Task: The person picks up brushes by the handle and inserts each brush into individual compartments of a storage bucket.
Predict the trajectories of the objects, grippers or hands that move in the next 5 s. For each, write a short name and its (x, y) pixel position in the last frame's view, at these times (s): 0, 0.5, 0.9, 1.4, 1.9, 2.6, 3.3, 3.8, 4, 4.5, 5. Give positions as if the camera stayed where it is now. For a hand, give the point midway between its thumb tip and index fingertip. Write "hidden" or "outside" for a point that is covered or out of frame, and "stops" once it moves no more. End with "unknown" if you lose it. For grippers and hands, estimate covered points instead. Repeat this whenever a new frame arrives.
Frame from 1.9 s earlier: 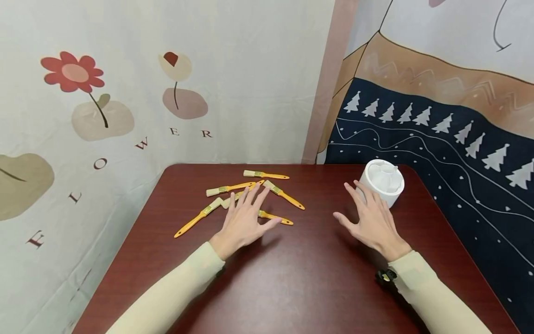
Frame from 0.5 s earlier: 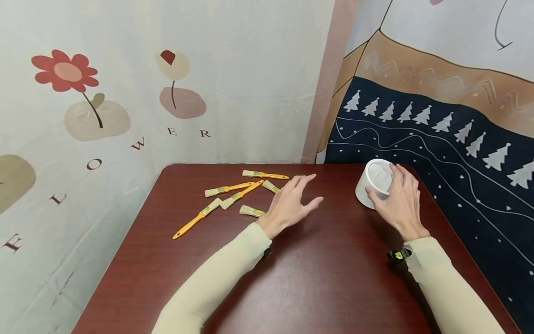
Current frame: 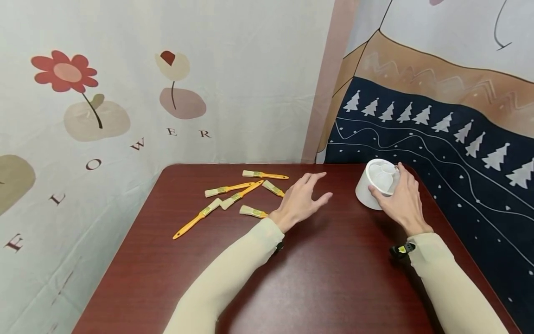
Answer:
white round compartment bucket: (378, 184) (377, 184) (375, 185) (370, 189) (365, 193) (353, 200) (341, 206) (330, 211) (327, 211) (322, 214) (323, 214)
left hand: (322, 183) (335, 181) (346, 181) (353, 181) (348, 184) (336, 192) (321, 199) (310, 202) (307, 203) (302, 205) (302, 203)
right hand: (380, 174) (380, 175) (376, 178) (369, 183) (363, 187) (352, 194) (340, 203) (330, 208) (328, 210) (324, 214) (323, 207)

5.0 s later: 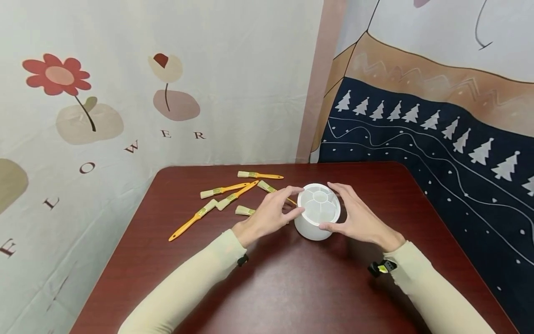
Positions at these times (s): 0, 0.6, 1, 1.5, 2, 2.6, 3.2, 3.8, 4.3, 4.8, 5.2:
yellow-handled brush: (249, 212) (249, 212) (249, 212) (249, 212) (268, 214) (265, 212) (265, 207) (265, 199) (269, 190) (276, 190) (286, 190)
left hand: (297, 201) (294, 199) (277, 201) (257, 212) (249, 214) (247, 214) (248, 208) (251, 201) (254, 193) (262, 191) (272, 188)

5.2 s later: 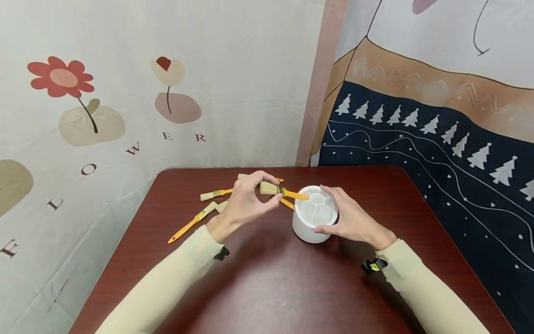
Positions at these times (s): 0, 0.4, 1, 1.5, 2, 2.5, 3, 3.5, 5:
yellow-handled brush: (285, 192) (293, 190) (299, 190) (302, 190) (303, 190) (303, 185) stops
yellow-handled brush: (285, 201) (285, 201) (285, 201) (285, 201) (285, 201) (285, 201) (285, 201) (285, 201) (276, 190)
left hand: (272, 191) (284, 188) (291, 188) (295, 190) (294, 191) (288, 189) (275, 185) (269, 190) (264, 192)

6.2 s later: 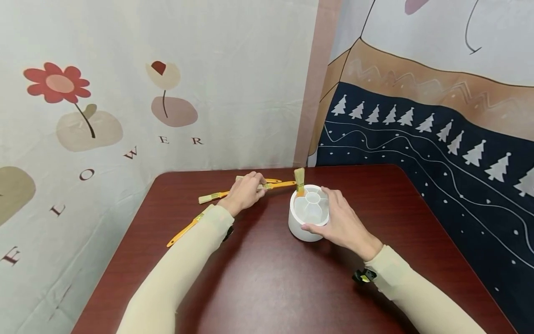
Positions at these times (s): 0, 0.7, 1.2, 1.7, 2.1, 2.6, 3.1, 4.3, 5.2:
yellow-handled brush: (271, 186) (268, 183) (268, 182) (265, 182) (265, 182) (268, 186) (273, 189) (286, 194) (291, 196)
left hand: (258, 187) (256, 186) (257, 184) (256, 183) (255, 183) (257, 187) (262, 190) (274, 196) (283, 195)

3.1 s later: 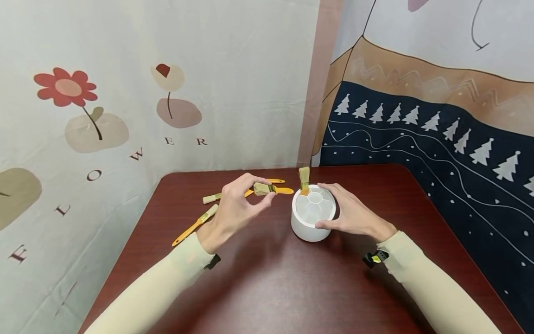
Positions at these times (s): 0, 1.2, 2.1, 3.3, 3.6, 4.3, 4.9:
yellow-handled brush: (274, 189) (286, 195) (292, 195) (293, 188) stops
left hand: (264, 190) (276, 196) (286, 195) (274, 195) (268, 195) (257, 195) (242, 196)

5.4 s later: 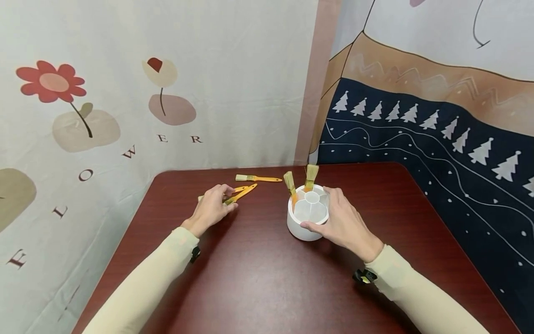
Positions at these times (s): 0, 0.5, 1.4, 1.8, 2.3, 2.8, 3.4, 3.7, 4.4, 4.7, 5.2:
yellow-handled brush: (236, 197) (238, 196) (241, 199) (241, 199) (240, 199) (240, 199) (242, 196) (244, 193) (247, 190) stops
left hand: (227, 198) (226, 200) (229, 201) (228, 201) (228, 203) (228, 203) (229, 199) (230, 197) (233, 194) (235, 191) (238, 192)

